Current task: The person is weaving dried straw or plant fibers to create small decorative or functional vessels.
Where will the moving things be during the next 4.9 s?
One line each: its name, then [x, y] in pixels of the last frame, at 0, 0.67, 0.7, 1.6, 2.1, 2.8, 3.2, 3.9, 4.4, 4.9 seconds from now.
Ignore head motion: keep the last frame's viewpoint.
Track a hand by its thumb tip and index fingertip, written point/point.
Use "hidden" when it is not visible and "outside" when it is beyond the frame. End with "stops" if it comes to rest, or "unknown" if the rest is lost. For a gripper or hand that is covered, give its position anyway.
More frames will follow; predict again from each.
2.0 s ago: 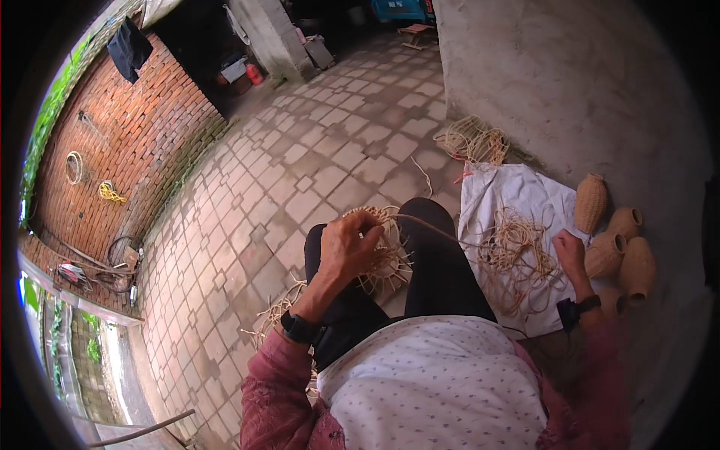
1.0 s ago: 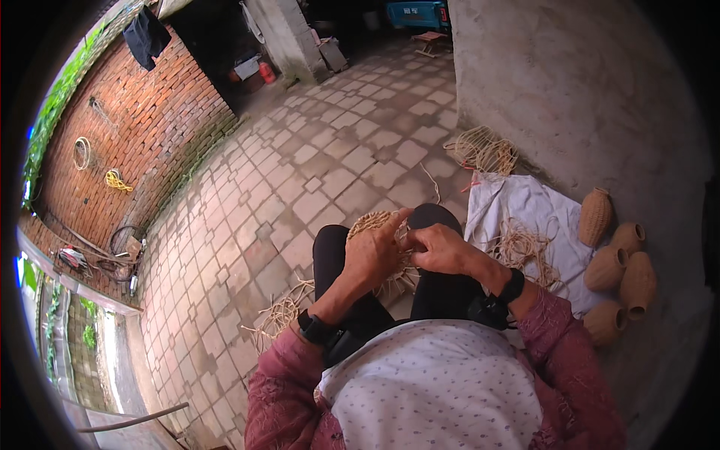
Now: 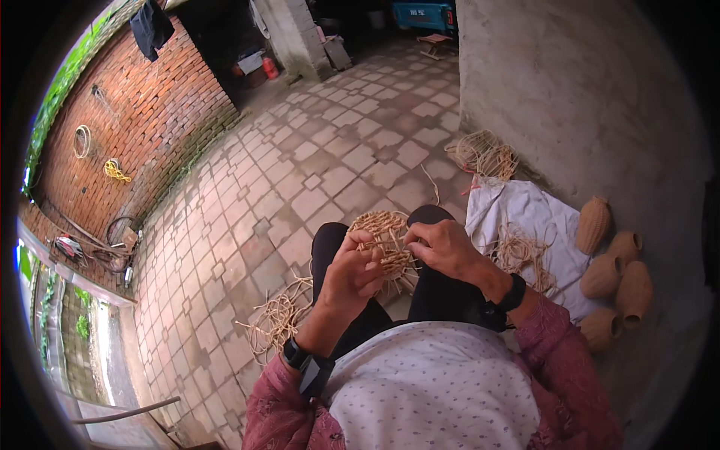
long straw weaving strand: [394, 240] [377, 259] [377, 260] [381, 241] [383, 232] [324, 256] [342, 257] [305, 271] [322, 262] [352, 265]
left hand: [372, 253]/[372, 239] [358, 263]/[361, 258] [356, 264]/[358, 259] [359, 261]/[364, 237] [360, 258]/[366, 229] [288, 270]/[286, 257] [325, 266]/[318, 270] [250, 291]/[247, 293] [279, 279]/[276, 282] [338, 274]/[336, 272]
right hand: [413, 245]/[410, 242] [408, 245]/[412, 249] [410, 243]/[414, 246] [397, 240]/[401, 238] [397, 228]/[400, 222] [416, 237]/[424, 225] [416, 242]/[421, 230] [417, 242]/[420, 232] stops

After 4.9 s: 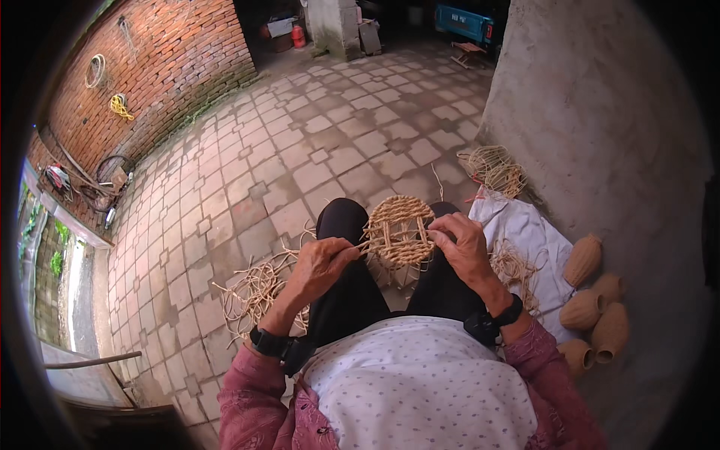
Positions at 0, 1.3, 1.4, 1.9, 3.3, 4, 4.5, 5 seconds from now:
long straw weaving strand: [362, 245] [369, 237] [370, 236] [336, 257] [393, 229] [399, 240] [331, 252] [405, 243]
left hand: [347, 251]/[343, 249] [372, 241]/[360, 241] [373, 242]/[361, 243] [376, 248]/[383, 243] [396, 240]/[392, 215] [387, 245]/[392, 231] [389, 244]/[391, 209] [361, 233]/[363, 219]
right hand: [433, 235]/[435, 229] [417, 248]/[415, 234] [418, 243]/[415, 233] [405, 229]/[401, 222] [412, 218]/[410, 210] [410, 243]/[412, 238] [405, 247]/[408, 244] [416, 246]/[423, 247]

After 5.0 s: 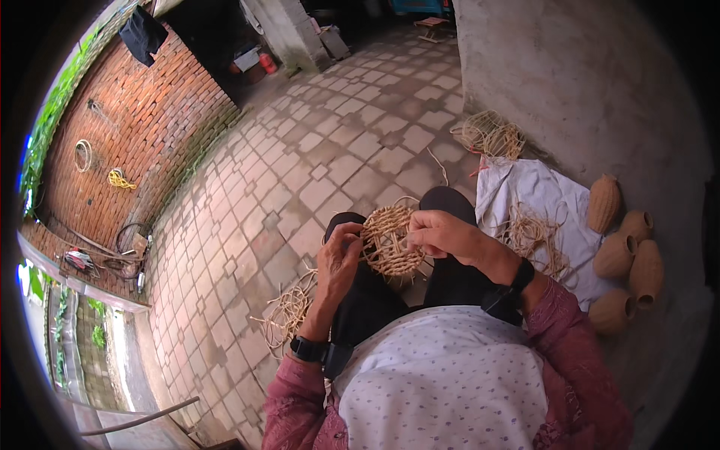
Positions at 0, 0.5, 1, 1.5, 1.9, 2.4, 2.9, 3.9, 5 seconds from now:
long straw weaving strand: [399, 242] [417, 237] [417, 231] [429, 240] [423, 249] [422, 246] [419, 251] [446, 262] [456, 232]
left hand: [358, 242]/[357, 228] [369, 233]/[368, 222] [404, 237]/[402, 237] [418, 248]/[422, 243] [410, 240]/[416, 217] [386, 258]/[383, 251] [397, 253]/[399, 247] [385, 279]/[376, 257] [394, 273]/[391, 254]
right hand: [410, 242]/[419, 242] [435, 236]/[443, 227] [422, 232]/[425, 231] [440, 241]/[442, 236] [430, 253]/[432, 250] [447, 242]/[447, 245] [431, 259]/[431, 258] [445, 253]/[447, 244] [484, 222]/[478, 209]

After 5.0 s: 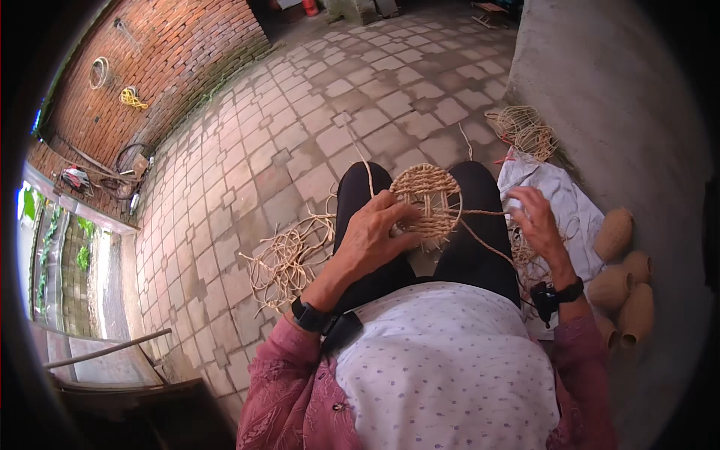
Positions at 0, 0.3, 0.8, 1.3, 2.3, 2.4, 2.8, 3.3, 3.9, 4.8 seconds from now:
long straw weaving strand: [481, 213] [482, 215] [486, 240] [461, 212] [476, 195] [476, 196] [478, 196] [481, 191] [487, 214] [482, 204]
left hand: [415, 238]/[417, 216] [406, 241]/[409, 219] [436, 232]/[441, 213] [442, 239]/[447, 216] [447, 217]/[449, 215] [449, 217]/[449, 216] [447, 214]/[454, 209] [445, 219]/[455, 201] [446, 233]/[442, 221] [423, 208]/[416, 205]
right hand: [512, 211]/[510, 196] [520, 224]/[519, 221] [493, 229]/[494, 208] [468, 209]/[467, 207] [477, 225]/[481, 220] [472, 232]/[474, 227] [470, 235]/[470, 229] [455, 231]/[456, 224] [541, 207]/[548, 201] [549, 227]/[551, 229]

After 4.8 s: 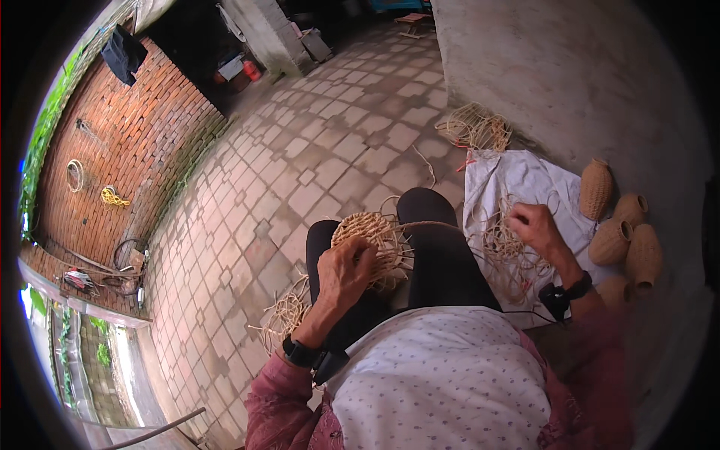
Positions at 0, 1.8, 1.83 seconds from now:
partly woven straw basket: [370, 244] [359, 253] [356, 254]
left hand: [372, 251]/[367, 250] [316, 249]/[315, 233] [313, 250]/[312, 232]
right hand: [509, 220]/[512, 221] [356, 234]/[351, 224] [353, 240]/[347, 232]

